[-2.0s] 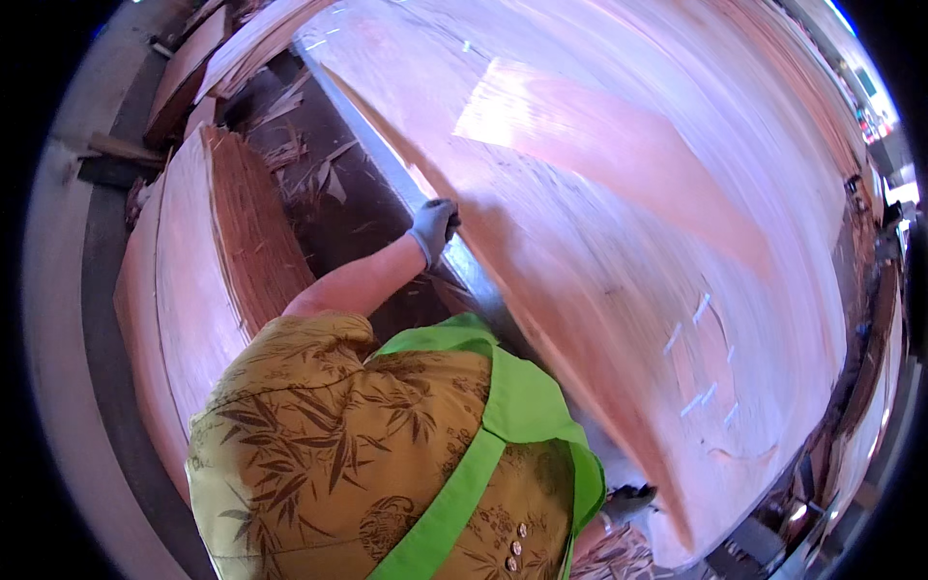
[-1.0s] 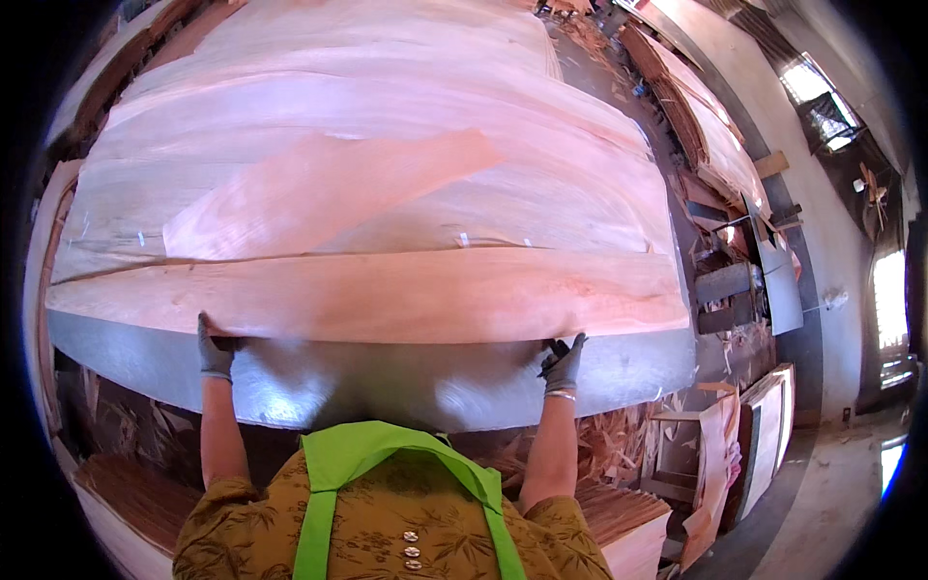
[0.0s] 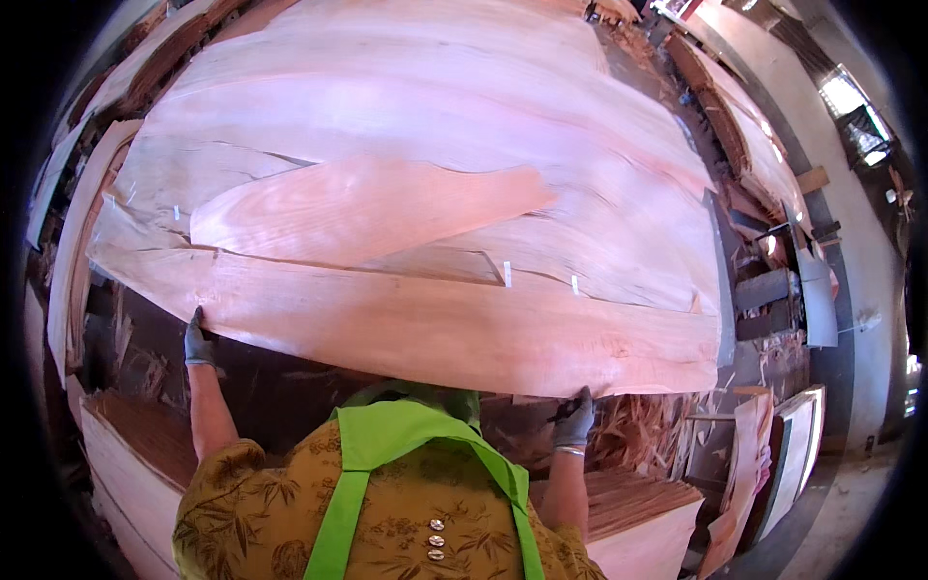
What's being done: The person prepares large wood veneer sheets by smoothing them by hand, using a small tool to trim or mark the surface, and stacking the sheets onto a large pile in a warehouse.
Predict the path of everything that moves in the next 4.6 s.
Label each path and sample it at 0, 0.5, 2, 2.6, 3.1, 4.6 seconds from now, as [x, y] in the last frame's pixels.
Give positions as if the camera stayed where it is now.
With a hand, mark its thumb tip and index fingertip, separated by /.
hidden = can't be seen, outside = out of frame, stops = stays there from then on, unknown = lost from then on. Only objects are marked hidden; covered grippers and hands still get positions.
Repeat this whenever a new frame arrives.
large pale veneer sheet: [413, 283] [376, 359] [530, 228] stops
irregular pink veneer piece: [362, 210] [362, 210] [331, 275] [630, 141] [598, 311] [585, 316]
small dark knife: [573, 410] hidden [510, 449] [641, 432] hidden [718, 304]
left hand: [198, 308]/[204, 304] [197, 370]/[200, 371] [186, 234]/[187, 221] [693, 252]/[725, 258] [656, 373]/[667, 369] [618, 235]/[610, 227]
right hand: [588, 388]/[584, 399] [527, 465]/[520, 460] [517, 438]/[508, 438] [662, 429]/[646, 422] [722, 367]/[709, 357] [715, 308]/[713, 311]

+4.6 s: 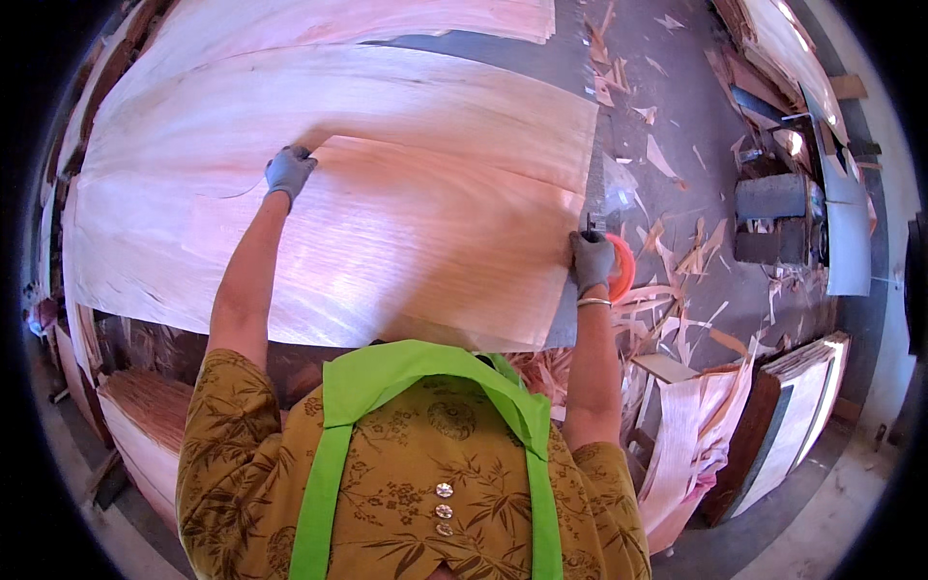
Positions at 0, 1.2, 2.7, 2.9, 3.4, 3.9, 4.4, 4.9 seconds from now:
small dark knife: [589, 226] [405, 161] [334, 170] [363, 193] [447, 216] [646, 269] [579, 196] [731, 354]
left hand: [313, 159]/[305, 151] [320, 182]/[322, 159] [333, 180]/[321, 154] [328, 182]/[325, 154] [345, 195]/[348, 170] stops
right hand: [575, 235]/[580, 238] [420, 162]/[423, 161] [344, 176]/[353, 170] [370, 201]/[377, 199] [466, 224]/[466, 222] [646, 268]/[650, 262] [581, 205]/[586, 200] [717, 328]/[727, 329]

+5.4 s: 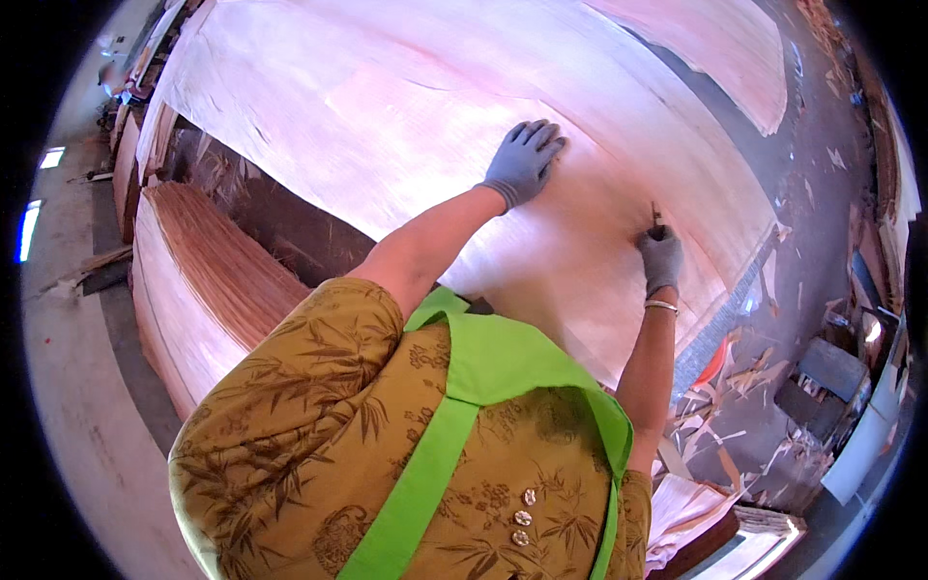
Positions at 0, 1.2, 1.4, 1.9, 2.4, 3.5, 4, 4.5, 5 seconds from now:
irregular pink veneer piece: [522, 232] [362, 115] [363, 128] [386, 132] [374, 129] stops
small dark knife: [655, 222] [666, 229] [667, 302] [571, 407] [585, 392] [687, 397] [688, 368] [692, 357] [700, 373]
white tape strip: hidden hidden hidden [543, 380] [561, 383] [640, 393] [685, 325] [690, 339] [687, 338]
left hand: [551, 162]/[564, 139] [305, 116]/[314, 94] [316, 128]/[323, 104] [368, 106]/[380, 89] [413, 127]/[428, 111] [664, 365]/[684, 358] [701, 315]/[706, 314] [698, 330]/[706, 319] [693, 333]/[688, 319]
right hand: [645, 232]/[651, 233] [654, 236]/[658, 236] [643, 304]/[638, 300] [554, 407]/[546, 406] [565, 392]/[559, 390] [660, 393]/[666, 379] [665, 357]/[689, 351] [680, 344]/[710, 342] [688, 353]/[698, 345]

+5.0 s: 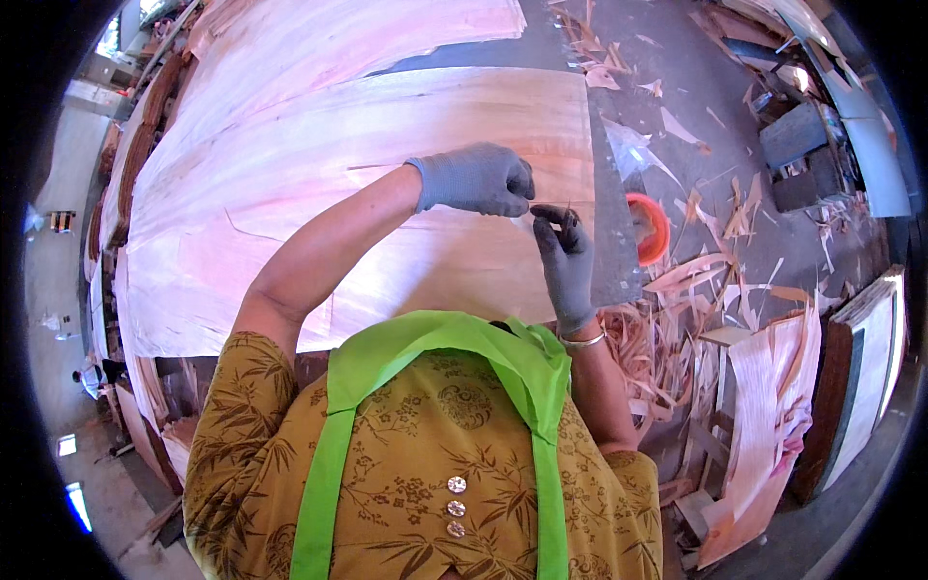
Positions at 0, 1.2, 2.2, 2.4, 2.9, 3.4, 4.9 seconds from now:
small dark knife: [567, 226] [588, 223] [608, 222] [585, 244] [596, 159] [577, 195] [383, 193]
white tape strip: [529, 215] [545, 230] [584, 232] [558, 275] [584, 194] [555, 211] [373, 195]
left hand: [517, 205]/[511, 201] [545, 220]/[534, 210] [559, 215]/[578, 209] [560, 215]/[581, 210] [551, 167]/[568, 154] [556, 171]/[570, 163] [348, 189]/[357, 176]
right hand: [534, 222]/[538, 209] [554, 229]/[551, 235] [588, 229]/[586, 237] [565, 248]/[561, 256] [576, 168]/[577, 173] [557, 197]/[553, 204] [370, 203]/[371, 208]

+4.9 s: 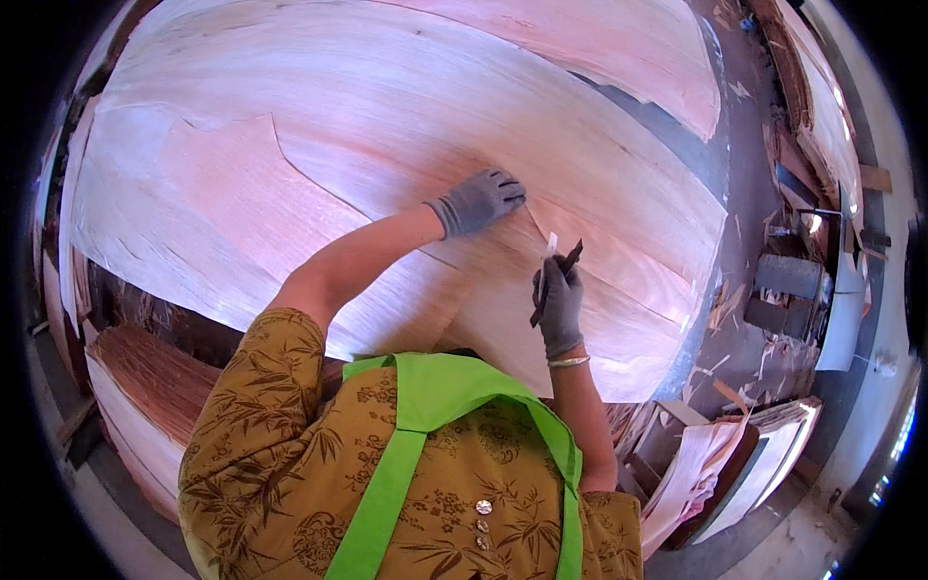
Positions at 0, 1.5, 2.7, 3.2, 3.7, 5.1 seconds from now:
irregular pink veneer piece: [276, 203] [276, 203] [276, 203] [276, 203] [276, 203] [154, 140]
small dark knife: [571, 258] [602, 259] [635, 301] [652, 317] [593, 333] [168, 162]
white tape strip: [551, 246] [589, 240] [542, 222] [542, 222] [542, 222] hidden
left hand: [508, 208]/[525, 198] [529, 199]/[559, 197] [460, 309]/[486, 295] [384, 353]/[389, 329] [359, 419]/[356, 400] [141, 351]/[138, 340]
right hand: [549, 257]/[543, 261] [586, 250]/[581, 259] [632, 294]/[638, 280] [643, 315]/[642, 325] [583, 334]/[582, 328] [169, 169]/[170, 162]

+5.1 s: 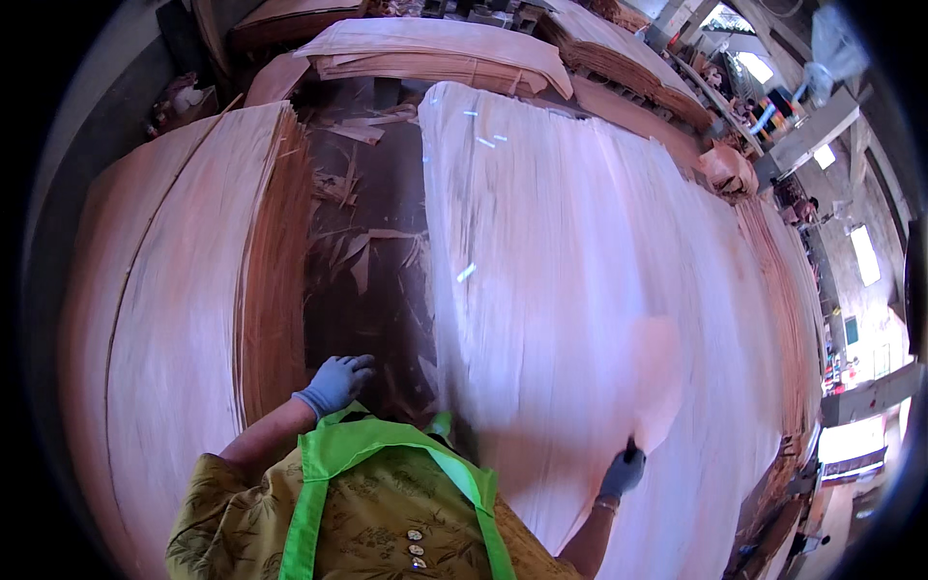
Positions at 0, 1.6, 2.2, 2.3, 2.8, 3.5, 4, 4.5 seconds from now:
irregular pink veneer piece: [638, 391] [466, 69] [415, 54] [397, 80] [415, 73] [424, 74] stops
small dark knife: [631, 449] [499, 70] [452, 55] [445, 62] [239, 133] [213, 151] [243, 146] [240, 133]
left hand: [362, 387]/[374, 374] [446, 12]/[446, 14] [407, 21]/[410, 21] [401, 28]/[403, 29] [396, 36]/[397, 38] [438, 43]/[439, 48] [455, 41]/[456, 46] [453, 49]/[454, 53]
right hand: [626, 456]/[630, 450] [498, 67]/[502, 70] [451, 56]/[457, 56] [440, 61]/[447, 62] [239, 128]/[233, 133] [220, 149]/[214, 152] [246, 139]/[240, 142] [248, 133]/[243, 135]

